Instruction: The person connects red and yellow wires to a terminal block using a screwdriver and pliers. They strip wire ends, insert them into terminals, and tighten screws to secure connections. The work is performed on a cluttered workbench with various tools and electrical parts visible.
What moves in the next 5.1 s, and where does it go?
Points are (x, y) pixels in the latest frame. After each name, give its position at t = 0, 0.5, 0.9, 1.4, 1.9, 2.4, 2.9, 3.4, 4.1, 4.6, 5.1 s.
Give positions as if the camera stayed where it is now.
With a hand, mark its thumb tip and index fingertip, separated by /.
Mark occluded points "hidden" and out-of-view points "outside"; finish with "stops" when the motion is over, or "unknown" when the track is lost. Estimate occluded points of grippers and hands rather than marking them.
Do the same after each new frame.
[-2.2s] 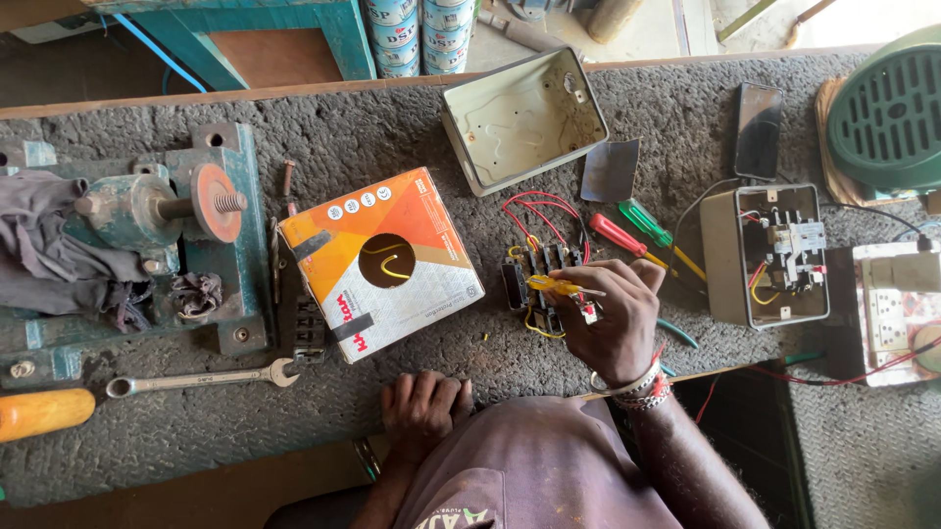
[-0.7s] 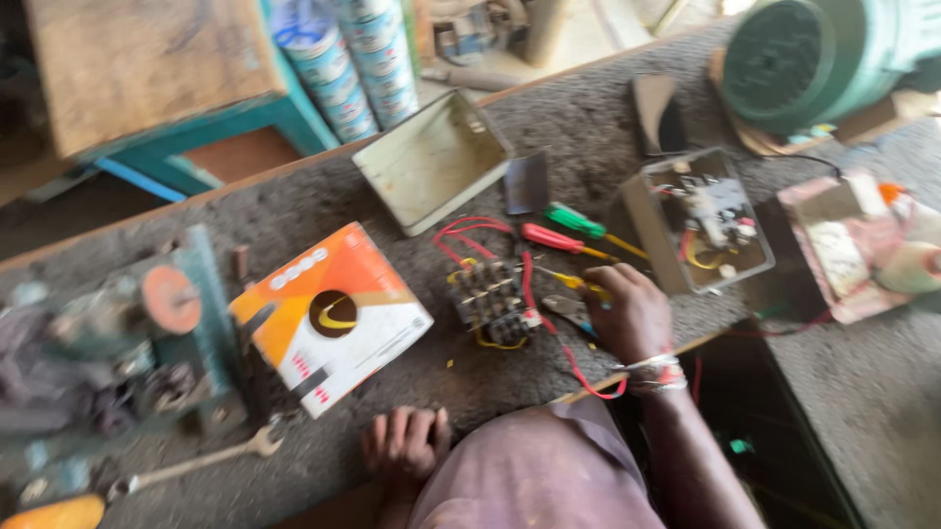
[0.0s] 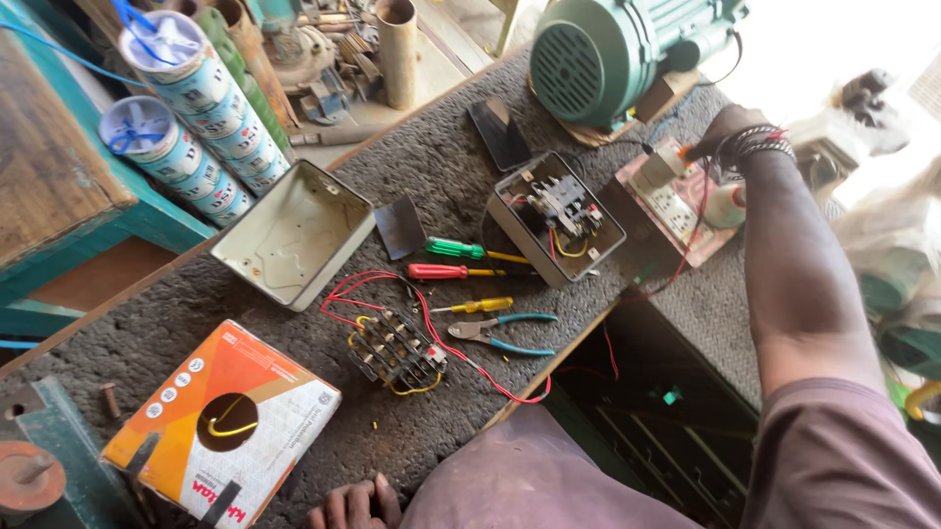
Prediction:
yellow-handled screwdriver: (479, 306) (479, 306) (479, 306) (479, 306) (467, 308) (471, 289) (415, 304) (405, 296) (387, 295) (375, 294) (377, 295)
black terminal block with wires: (397, 353) (397, 353) (397, 353) (397, 353) (397, 353) (395, 342) (395, 344) (390, 345) (386, 343) (378, 343) (370, 342)
left hand: (376, 466)/(373, 485) (379, 465)/(376, 487) (384, 470)/(378, 490) (396, 465)/(385, 482) (329, 310)/(335, 292) (371, 304)/(375, 297) (375, 294)/(372, 295) (373, 296)/(372, 296) (374, 296)/(372, 293) (368, 294)/(366, 298) (360, 290)/(359, 291)
right hand: (672, 153)/(704, 144) (678, 159)/(693, 149) (687, 168)/(690, 161) (689, 163)/(676, 156) (498, 305)/(488, 291) (486, 294)/(486, 276) (431, 303)/(429, 287) (412, 301)/(425, 277) (409, 285)/(413, 274) (389, 292)/(387, 279) (398, 300)/(384, 277)

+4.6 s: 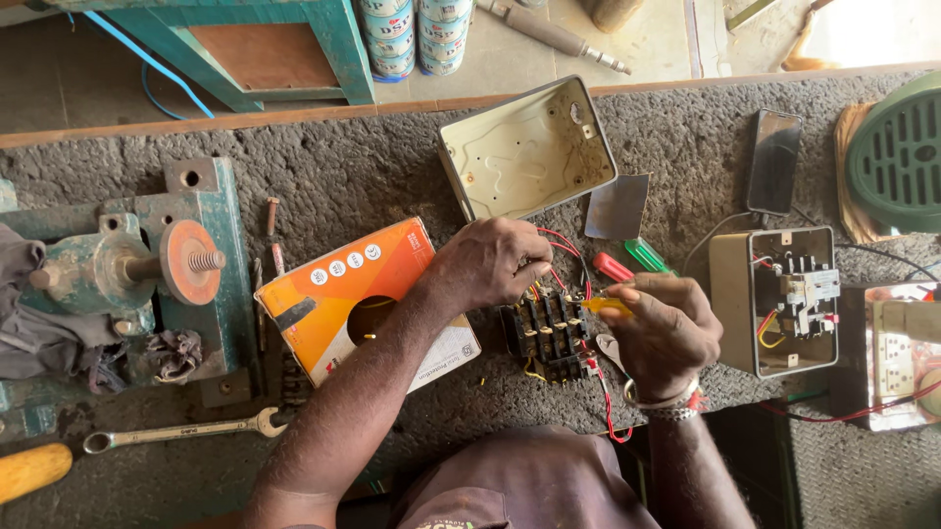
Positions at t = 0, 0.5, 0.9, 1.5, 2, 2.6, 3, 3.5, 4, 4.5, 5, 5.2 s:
yellow-handled screwdriver: (603, 304) (605, 309) (612, 318) (597, 309) (586, 315) (580, 320) (567, 315) (570, 312) (571, 315) (585, 326) (572, 332) (577, 325)
black terminal block with wires: (547, 332) (549, 333) (561, 346) (564, 346) (546, 343) (546, 338) (546, 338) (547, 336) (549, 340) (542, 334) stops
short red wire: (557, 235) (562, 237) (580, 230) (554, 222) stops
left hand: (548, 263)/(539, 263) (546, 257)/(540, 254) (550, 226)/(544, 228) (519, 278)/(519, 271) (521, 279)/(524, 276) (526, 285)/(528, 281) (527, 285)/(529, 280) (518, 274)/(524, 279) (515, 248)/(514, 246) (531, 291)/(547, 252) (528, 286)/(543, 231) (527, 285)/(542, 229)
right hand: (603, 300)/(617, 292) (607, 314)/(621, 292) (606, 319)/(624, 300) (587, 307)/(612, 283) (578, 310)/(599, 291) (577, 318)/(601, 297) (615, 314)/(595, 304) (590, 319)/(590, 299) (577, 315)/(579, 293) (561, 325)/(609, 322) (555, 330)/(597, 328) (560, 325)/(600, 324)

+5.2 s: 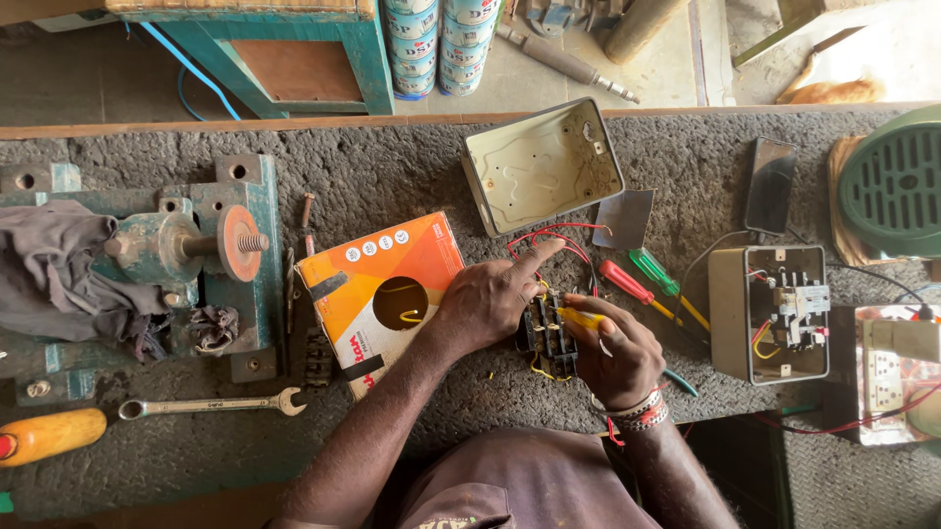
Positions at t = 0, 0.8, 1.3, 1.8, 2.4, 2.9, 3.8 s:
yellow-handled screwdriver: (584, 319) (628, 318) (619, 315) (614, 317) (604, 322) (613, 318) (700, 291)
left hand: (537, 287)/(553, 234) (565, 268)/(576, 284) (568, 280)/(574, 290) (567, 278)/(573, 288) (565, 278)/(581, 287) (570, 283)/(583, 288) (503, 333)/(503, 271)
right hand: (567, 322)/(605, 317) (625, 324)/(662, 322) (619, 324)/(649, 326) (596, 325)/(646, 318) (599, 326)/(604, 312) (607, 304)/(613, 294) (680, 291)/(708, 264)

